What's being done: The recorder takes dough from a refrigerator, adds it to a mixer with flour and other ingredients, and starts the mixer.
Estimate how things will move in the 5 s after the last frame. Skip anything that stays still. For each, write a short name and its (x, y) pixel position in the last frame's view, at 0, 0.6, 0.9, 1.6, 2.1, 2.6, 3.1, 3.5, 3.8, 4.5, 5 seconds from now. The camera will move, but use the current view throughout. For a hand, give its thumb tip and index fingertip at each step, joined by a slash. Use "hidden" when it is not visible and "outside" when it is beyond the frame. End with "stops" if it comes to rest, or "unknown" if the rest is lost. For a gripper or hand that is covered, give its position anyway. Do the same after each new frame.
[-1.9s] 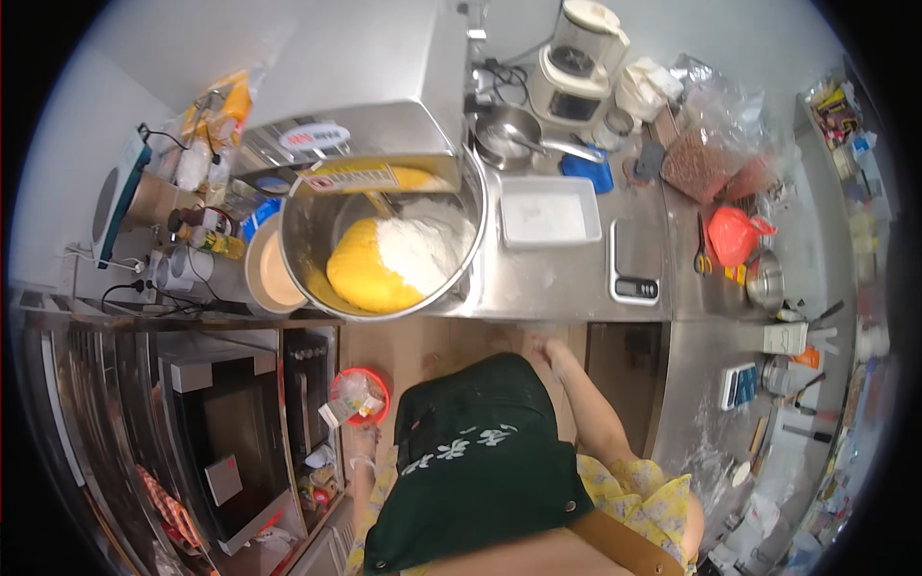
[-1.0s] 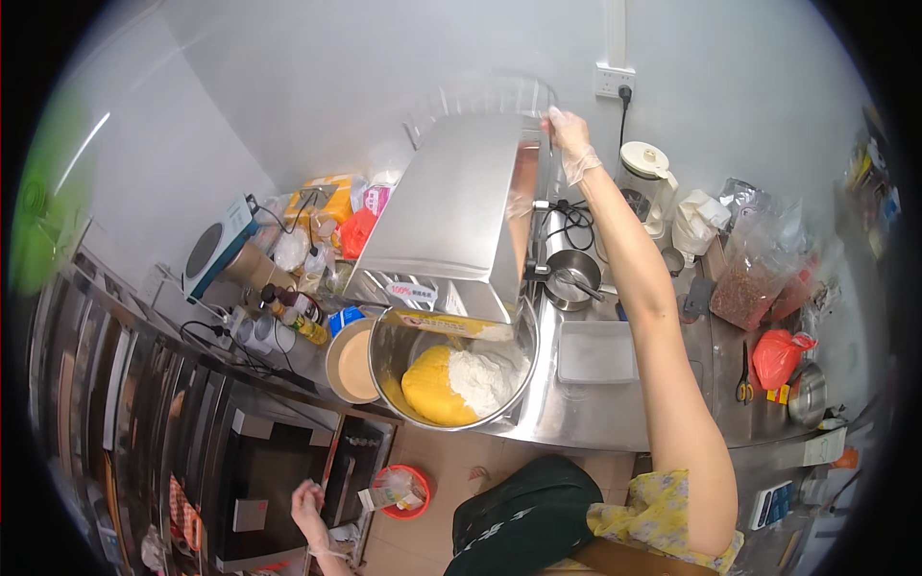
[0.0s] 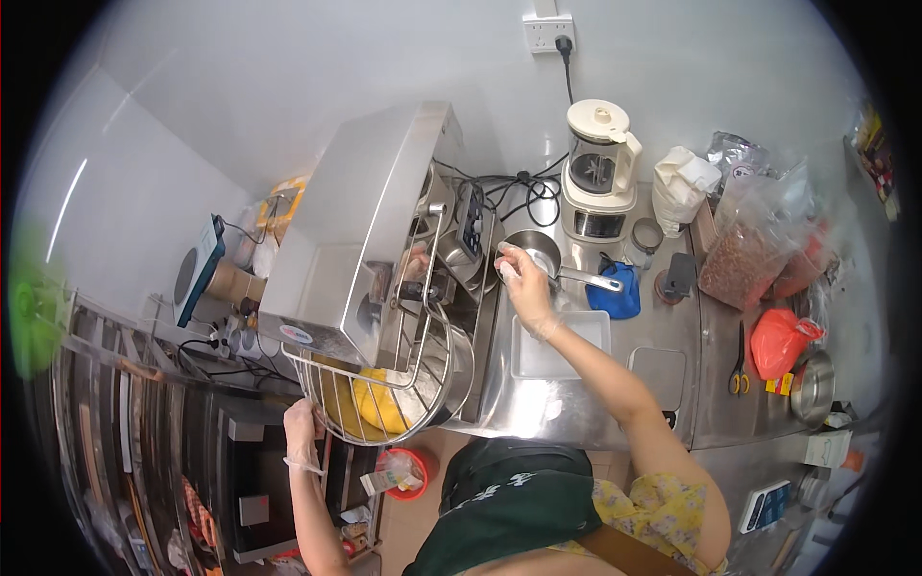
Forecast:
left hand: (310, 400)/(318, 415) (334, 198)/(301, 155) (336, 206)/(309, 173) (355, 205)/(330, 176) (354, 209)/(333, 178) (355, 208)/(337, 178) (352, 207)/(334, 180) (359, 203)/(337, 175) (345, 204)/(324, 176) (335, 446)/(318, 436) (460, 538)/(465, 543)
right hand: (504, 268)/(503, 251) (480, 266)/(491, 241) (484, 264)/(490, 245) (485, 264)/(487, 246) (484, 265)/(484, 247) (486, 265)/(486, 245) (489, 267)/(492, 250) (490, 262)/(489, 252) (488, 254)/(488, 238) (308, 249)/(295, 222) (320, 234)/(306, 203)

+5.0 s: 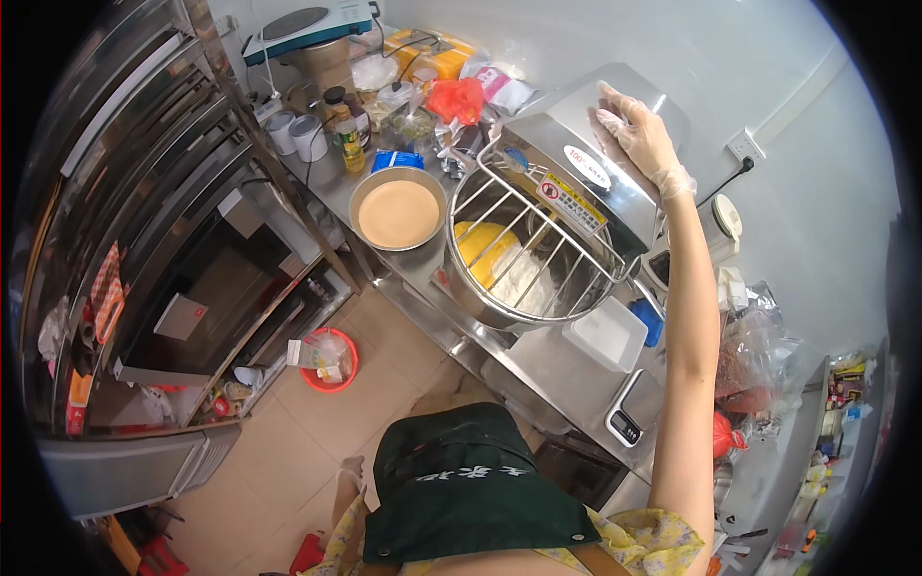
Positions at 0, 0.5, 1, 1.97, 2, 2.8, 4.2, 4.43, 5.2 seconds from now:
left hand: (363, 458)/(365, 466) (375, 430)/(379, 435) (366, 433)/(364, 437) (378, 448)/(378, 452) (379, 447)/(379, 452) stops
right hand: (607, 117)/(607, 87) (605, 115)/(600, 104) stops

